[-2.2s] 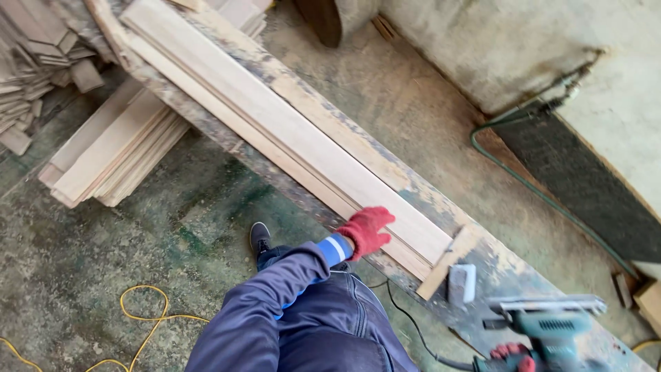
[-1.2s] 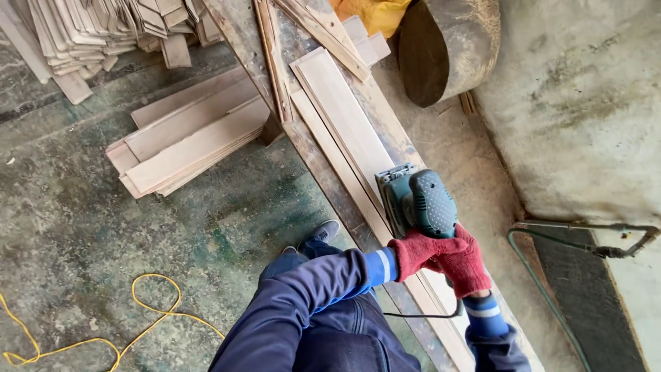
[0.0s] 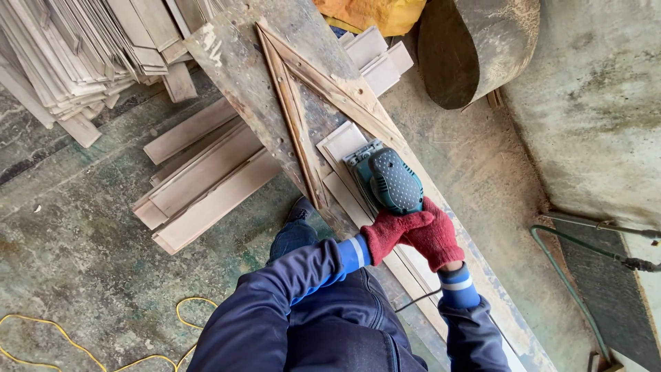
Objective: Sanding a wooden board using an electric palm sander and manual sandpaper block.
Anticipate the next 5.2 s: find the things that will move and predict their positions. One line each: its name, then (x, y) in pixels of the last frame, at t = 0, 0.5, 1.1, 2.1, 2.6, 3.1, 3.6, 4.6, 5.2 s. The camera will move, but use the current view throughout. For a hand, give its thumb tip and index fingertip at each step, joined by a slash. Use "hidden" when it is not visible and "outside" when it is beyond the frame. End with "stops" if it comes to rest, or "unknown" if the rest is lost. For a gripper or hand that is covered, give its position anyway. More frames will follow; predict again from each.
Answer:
teal electric palm sander: (387, 181) (357, 143) (381, 176) (443, 247) (390, 188) (354, 151) (376, 168) (480, 307) (426, 251)
left hand: (432, 214)/(414, 203) (400, 171)/(388, 165) (419, 203)/(407, 193) (477, 293)/(460, 280) (429, 221)/(415, 212) (398, 179)/(390, 174) (416, 201)/(405, 192) (516, 361)/(500, 341) (464, 292)/(448, 273)
right hand: (410, 212)/(407, 206) (387, 168)/(378, 168) (405, 211)/(397, 204) (447, 284)/(451, 280) (404, 227)/(408, 221) (377, 181)/(371, 179) (395, 205)/(391, 198) (483, 352)/(490, 330) (440, 291)/(438, 286)

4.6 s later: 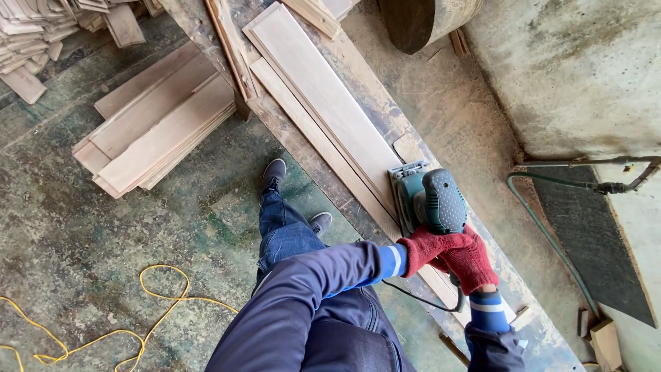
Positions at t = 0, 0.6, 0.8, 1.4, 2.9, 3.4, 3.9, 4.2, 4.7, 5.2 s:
teal electric palm sander: (433, 202) (371, 147) (346, 121) (284, 40) (439, 237) (412, 179) (333, 105) (293, 61) (260, 57) (320, 111)
left hand: (467, 239)/(457, 235) (408, 175)/(399, 174) (382, 148)/(375, 150) (322, 65)/(324, 76) (474, 276)/(464, 280) (449, 211)/(438, 217) (369, 126)/(362, 136) (327, 81)/(328, 96) (297, 69)/(301, 85) (358, 135)/(353, 142)
right hand: (438, 244)/(446, 225) (385, 176)/(385, 176) (358, 149)/(359, 148) (294, 61)/(301, 62) (443, 278)/(448, 276) (418, 210)/(422, 210) (341, 130)/(349, 132) (299, 87)/(312, 90) (275, 82)/(284, 81) (326, 140)/(336, 137)

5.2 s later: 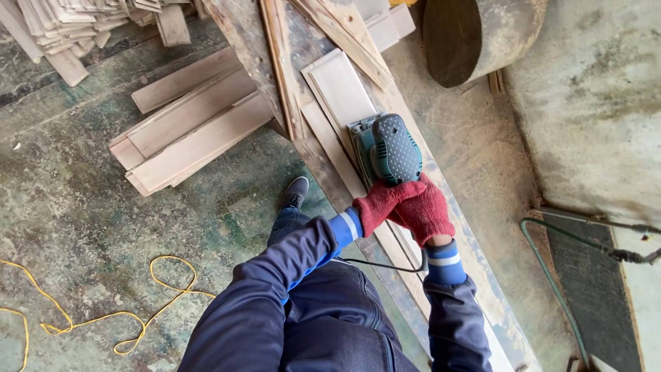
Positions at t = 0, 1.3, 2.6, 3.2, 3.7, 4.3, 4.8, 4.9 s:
teal electric palm sander: (388, 150) (443, 219) (348, 96) (472, 245) (496, 318) (461, 248) (403, 150) (390, 129)
left hand: (424, 179)/(411, 179) (477, 259)/(456, 247) (359, 133)/(364, 138) (495, 283)/(480, 263) outside/(516, 364) (488, 284)/(464, 268) (429, 189)/(413, 183) (414, 167)/(403, 163)
right hand: (397, 185)/(403, 180) (450, 256)/(452, 252) (368, 135)/(366, 138) (502, 290)/(493, 270) (493, 359)/(503, 344) (482, 291)/(482, 287) (417, 182)/(416, 178) (404, 157)/(405, 151)

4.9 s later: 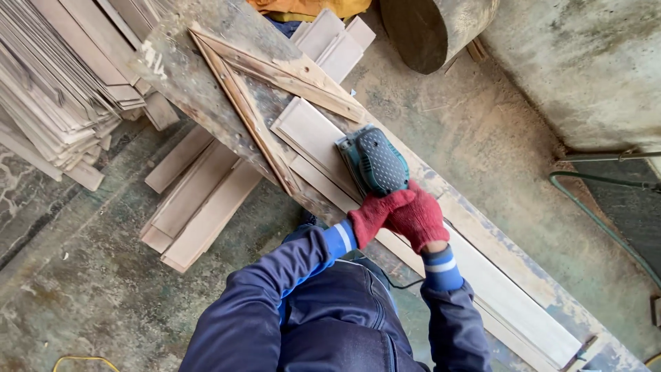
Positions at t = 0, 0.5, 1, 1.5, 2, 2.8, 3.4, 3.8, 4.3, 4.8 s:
teal electric palm sander: (375, 162) (311, 120) (383, 194) (498, 259) (503, 270) (359, 166) (346, 159) (418, 218) (523, 293) (483, 282)
left hand: (412, 189)/(403, 182) (343, 144)/(344, 146) (411, 226)/(404, 215) (539, 292)/(513, 278) (548, 308)/(534, 296) (403, 182)/(389, 179) (390, 174)/(381, 170) (462, 241)/(442, 231) (571, 341)/(548, 322) (511, 310)/(506, 298)
right hand: (393, 196)/(394, 184) (334, 150)/(338, 146) (408, 234)/(410, 220) (532, 298)/(519, 275) (519, 320)/(526, 302) (388, 199)/(388, 187) (378, 191)/(376, 178) (445, 257)/(445, 248) (525, 338)/(541, 324) (519, 332)/(516, 311)

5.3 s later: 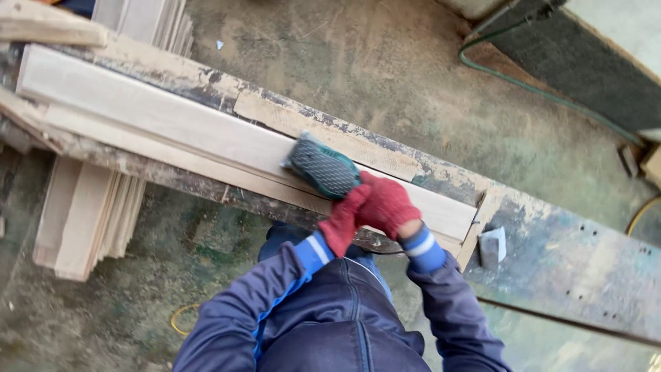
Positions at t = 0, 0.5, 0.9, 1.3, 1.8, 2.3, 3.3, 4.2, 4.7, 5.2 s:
teal electric palm sander: (323, 168) (469, 181) (458, 180) (358, 170) (332, 169) (429, 186) (365, 163) (432, 173) (483, 185) (444, 184)
left hand: (369, 185)/(367, 182) (522, 206)/(509, 201) (509, 198)/(489, 191) (406, 184)/(394, 177) (377, 188)/(374, 184) (477, 203)/(462, 198) (406, 177)/(404, 175) (481, 191)/(469, 183) (533, 211)/(507, 203) (492, 208)/(481, 203)
right hand: (353, 197)/(357, 181) (504, 209)/(494, 200) (505, 196)/(490, 197) (393, 193)/(388, 183) (365, 196)/(364, 184) (469, 213)/(460, 203) (405, 187)/(396, 174) (469, 195)/(463, 185) (520, 213)/(513, 204) (482, 213)/(474, 197)

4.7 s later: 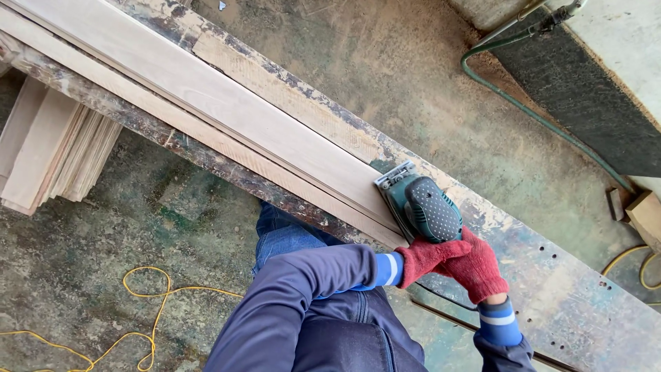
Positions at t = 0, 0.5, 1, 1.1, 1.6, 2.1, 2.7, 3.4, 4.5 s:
teal electric palm sander: (423, 207) (375, 194) (432, 205) (441, 210) (404, 215) (335, 179) (221, 112) (299, 153) (407, 215)
left hand: (465, 247)/(449, 233) (418, 231)/(415, 225) (462, 259)/(449, 244) (470, 266)/(456, 247) (410, 262)/(410, 263) (348, 229)/(348, 214) (252, 151)/(266, 155) (327, 186)/(330, 183) (434, 269)/(418, 256)
right hand: (447, 245)/(447, 235) (400, 233)/(403, 216) (446, 245)/(442, 236) (450, 250)/(447, 247) (387, 256)/(401, 253) (325, 213)/(338, 221) (239, 148)/(254, 150) (309, 183)/(320, 186) (394, 248)/(405, 252)

